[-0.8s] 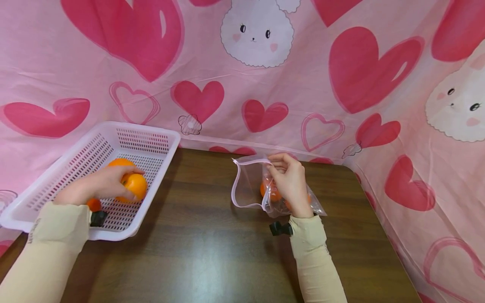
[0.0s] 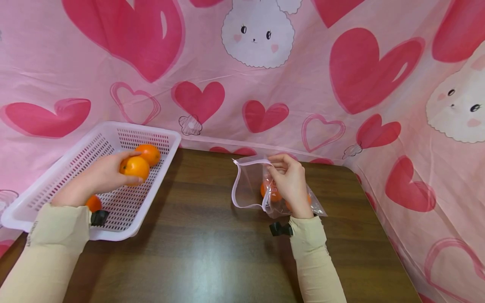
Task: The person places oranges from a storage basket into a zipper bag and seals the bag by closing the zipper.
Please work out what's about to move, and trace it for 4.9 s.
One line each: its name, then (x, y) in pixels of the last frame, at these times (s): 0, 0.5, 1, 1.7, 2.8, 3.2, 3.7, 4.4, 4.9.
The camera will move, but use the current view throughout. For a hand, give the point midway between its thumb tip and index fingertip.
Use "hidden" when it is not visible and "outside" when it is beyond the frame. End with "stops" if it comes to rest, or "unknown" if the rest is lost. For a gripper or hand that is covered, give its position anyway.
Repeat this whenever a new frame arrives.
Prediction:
orange: (134, 171) (138, 162) (144, 158) (155, 157) (165, 153) (174, 151) (193, 159) (217, 175) (230, 182)
left hand: (138, 168) (141, 160) (148, 153) (157, 151) (167, 145) (175, 144) (194, 152) (220, 171) (231, 179)

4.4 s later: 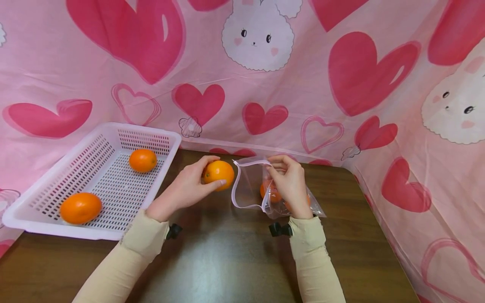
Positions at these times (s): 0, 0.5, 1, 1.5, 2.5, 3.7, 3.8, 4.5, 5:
orange: (217, 175) (230, 183) (243, 187) (251, 192) (262, 198) (279, 199) stops
orange: (271, 190) (271, 190) (271, 190) (271, 190) (274, 187) (267, 177) stops
left hand: (220, 171) (232, 180) (245, 183) (254, 189) (258, 195) (261, 196) (260, 195) (247, 191) (232, 179)

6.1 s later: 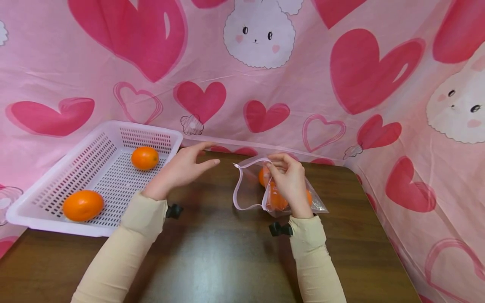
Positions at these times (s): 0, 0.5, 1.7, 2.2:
left hand: (216, 153) (206, 142) (174, 125) (160, 133)

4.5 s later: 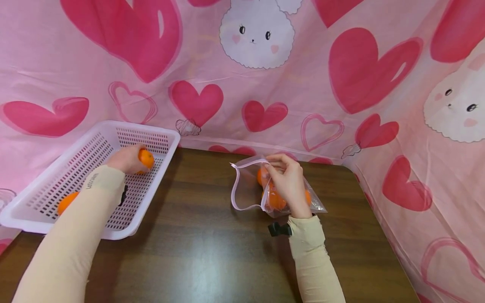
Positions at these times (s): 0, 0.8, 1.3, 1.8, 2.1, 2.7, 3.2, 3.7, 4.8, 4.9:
orange: (141, 160) (140, 156) (140, 151) (139, 144) (140, 143) (147, 134) (154, 130) (164, 133) (193, 147) (195, 147)
left hand: (143, 159) (142, 154) (140, 149) (137, 139) (136, 137) (143, 127) (150, 122) (160, 126) (193, 144) (194, 145)

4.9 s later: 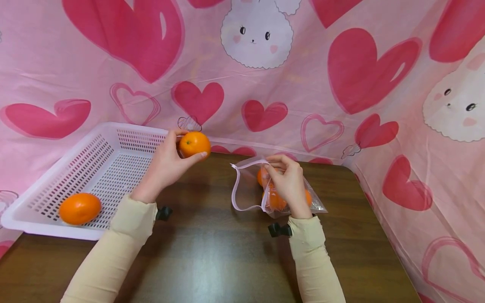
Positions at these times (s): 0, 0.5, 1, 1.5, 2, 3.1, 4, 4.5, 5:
orange: (195, 146) (206, 154) (216, 163) (223, 169) (230, 177) (245, 194) (251, 196) (255, 199) (258, 199)
left hand: (194, 143) (205, 152) (215, 162) (223, 168) (230, 177) (247, 192) (250, 194) (254, 200) (258, 199)

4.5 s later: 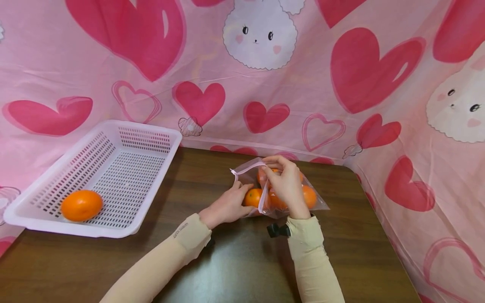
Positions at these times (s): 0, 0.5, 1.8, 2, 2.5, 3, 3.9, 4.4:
left hand: (255, 200) (258, 199) (253, 190) (251, 189) (243, 186) (230, 182) (202, 163) (184, 150)

